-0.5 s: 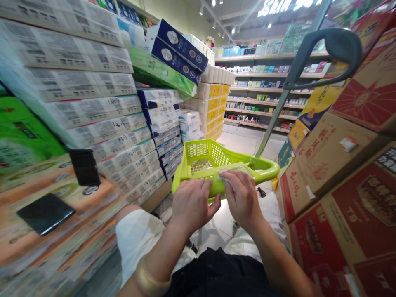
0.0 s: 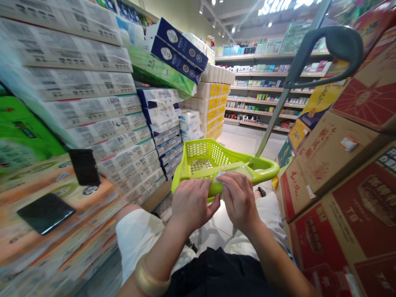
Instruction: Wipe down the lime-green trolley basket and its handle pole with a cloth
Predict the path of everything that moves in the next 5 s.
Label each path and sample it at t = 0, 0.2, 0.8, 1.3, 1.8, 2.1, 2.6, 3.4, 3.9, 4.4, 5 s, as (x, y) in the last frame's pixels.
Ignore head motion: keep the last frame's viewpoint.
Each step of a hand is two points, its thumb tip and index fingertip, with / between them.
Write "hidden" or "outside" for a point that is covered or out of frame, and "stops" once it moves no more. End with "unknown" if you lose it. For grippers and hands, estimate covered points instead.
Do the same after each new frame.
white wiping cloth: (220, 177) (243, 176) (239, 171) (232, 171) (219, 172) (232, 167) (225, 167) (214, 171) (211, 173) (223, 169) (224, 170)
right hand: (228, 185)/(219, 178) (241, 178)/(234, 171) (242, 179)/(234, 173) (236, 176)/(228, 172) (225, 172)/(217, 169) (232, 167)/(224, 166) (228, 167)/(219, 166) (219, 168)/(209, 167) (216, 170)/(206, 169) (230, 167)/(221, 164) (229, 170)/(221, 166)

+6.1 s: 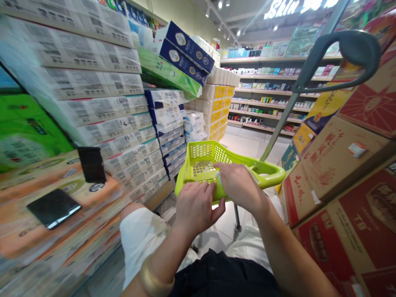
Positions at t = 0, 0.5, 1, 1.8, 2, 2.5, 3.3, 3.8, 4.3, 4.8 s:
white wiping cloth: (218, 177) (231, 174) (235, 172) (226, 175) (264, 176) (234, 179) (230, 179) (227, 180) (231, 180) (239, 178)
left hand: (222, 199)/(213, 195) (222, 198)/(214, 191) (221, 198)/(213, 190) (219, 198)/(211, 190) (219, 198)/(211, 189) (219, 198)/(211, 188) (218, 197)/(211, 189) (218, 197)/(211, 189) (215, 197)/(208, 188) (203, 193)/(199, 184)
right hand: (222, 174)/(213, 167) (233, 173)/(224, 167) (237, 172)/(229, 166) (233, 175)/(223, 168) (263, 171)/(254, 159) (234, 180)/(229, 167) (233, 179)/(226, 172) (232, 180)/(223, 171) (235, 181)/(227, 174) (244, 179)/(236, 170)

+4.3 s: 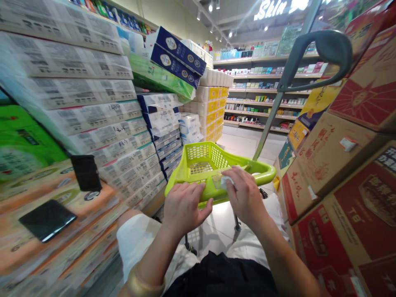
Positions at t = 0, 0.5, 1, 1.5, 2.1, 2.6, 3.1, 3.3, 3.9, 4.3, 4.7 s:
lime-green shopping trolley with pole: (212, 169) (209, 170) (206, 169) (206, 169) (205, 168) (202, 168) (201, 169) stops
white wiping cloth: (226, 181) (234, 178) (236, 179) (233, 181) (237, 177) (234, 178) (227, 181) (229, 181) (237, 178) (228, 182) (222, 186)
left hand: (210, 199)/(204, 191) (198, 196)/(194, 187) (189, 190)/(186, 184) (171, 180)/(176, 165) (220, 196)/(225, 175) (215, 196)/(218, 175) (212, 198)/(218, 175) (212, 198)/(217, 176) (210, 200)/(216, 177) stops
right hand: (230, 182)/(221, 175) (238, 180)/(231, 170) (239, 180)/(233, 171) (237, 183)/(230, 173) (239, 178)/(232, 170) (237, 179)/(231, 170) (231, 181)/(224, 172) (234, 180)/(226, 171) (241, 176)/(235, 170) (233, 180)/(227, 174) (227, 183)/(220, 177)

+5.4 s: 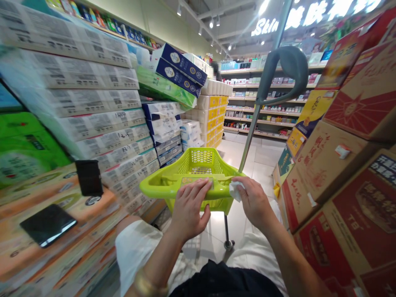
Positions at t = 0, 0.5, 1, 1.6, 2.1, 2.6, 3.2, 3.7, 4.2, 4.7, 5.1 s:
lime-green shopping trolley with pole: (199, 174) (203, 175) (207, 174) (208, 175) (208, 173) (203, 176) (198, 175) (198, 175) (197, 174) (197, 175) (201, 173)
white wiping cloth: (236, 190) (239, 194) (235, 199) (234, 202) (237, 193) (225, 186) (214, 162) (221, 167) (213, 162) (215, 145) (215, 159)
left hand: (206, 205)/(213, 184) (208, 206)/(215, 185) (199, 193)/(205, 184) (197, 188)/(200, 181) (231, 196)/(228, 190) (218, 187)/(219, 191) (205, 191)/(207, 193) (208, 190)/(207, 193) (207, 191)/(207, 193) (206, 194)/(207, 196) (199, 161)/(196, 146)
right hand: (238, 185)/(231, 182) (242, 190)/(235, 186) (240, 196)/(232, 191) (240, 203)/(232, 196) (242, 200)/(241, 190) (224, 185)/(228, 172) (214, 158)/(217, 146) (216, 170)/(218, 154) (213, 161)/(217, 143) (211, 144)/(215, 128) (212, 157)/(211, 148)

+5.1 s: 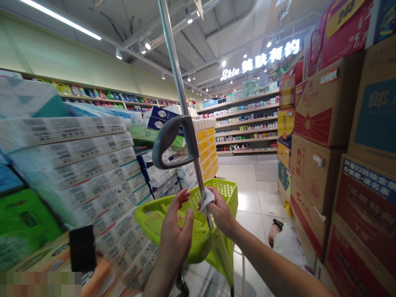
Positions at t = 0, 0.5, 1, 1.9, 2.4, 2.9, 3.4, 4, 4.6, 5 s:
lime-green shopping trolley with pole: (196, 217) (198, 217) (198, 220) (189, 224) (190, 227) (190, 225) (189, 225) (193, 221) (195, 213) (197, 214)
white wiping cloth: (207, 199) (206, 191) (194, 147) (178, 122) (160, 150) (160, 147) (194, 144) (203, 168) (211, 218) (209, 223)
left hand: (191, 207)/(187, 191) (201, 173)/(201, 164) (192, 170)/(186, 153) (187, 174)/(183, 154) (189, 177)/(187, 158) (188, 178)/(184, 164) (186, 175)/(177, 152) (189, 179)/(181, 162) (210, 215)/(208, 202) (205, 220)/(205, 205)
right hand: (203, 198)/(202, 189) (202, 190)/(200, 183) (196, 137)/(195, 133) (185, 139)/(160, 108) (165, 153)/(150, 156) (167, 183)/(152, 185) (204, 147)/(186, 139) (204, 175)/(197, 157) (212, 227)/(200, 209) (214, 236)/(201, 212)

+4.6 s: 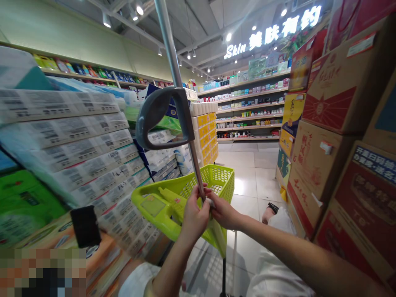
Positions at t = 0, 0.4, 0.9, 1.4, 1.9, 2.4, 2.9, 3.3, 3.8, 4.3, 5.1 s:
lime-green shopping trolley with pole: (194, 197) (196, 199) (199, 200) (201, 200) (201, 204) stops
white wiping cloth: (210, 202) (207, 206) (197, 215) (195, 219) (198, 229) (199, 229) (199, 228) (194, 228) (198, 225) stops
left hand: (208, 200)/(207, 186) (204, 204)/(204, 190) (192, 208)/(192, 194) (194, 218)/(185, 200) (192, 232)/(182, 213) (186, 238)/(184, 215) (192, 234)/(183, 215) (189, 232)/(186, 220) (185, 231)/(182, 221) stops
right hand: (211, 210)/(198, 194) (212, 218)/(199, 196) (205, 224)/(193, 202) (198, 230)/(193, 201) (192, 238)/(189, 212) (186, 240)/(184, 245) (199, 233)/(190, 222) stops

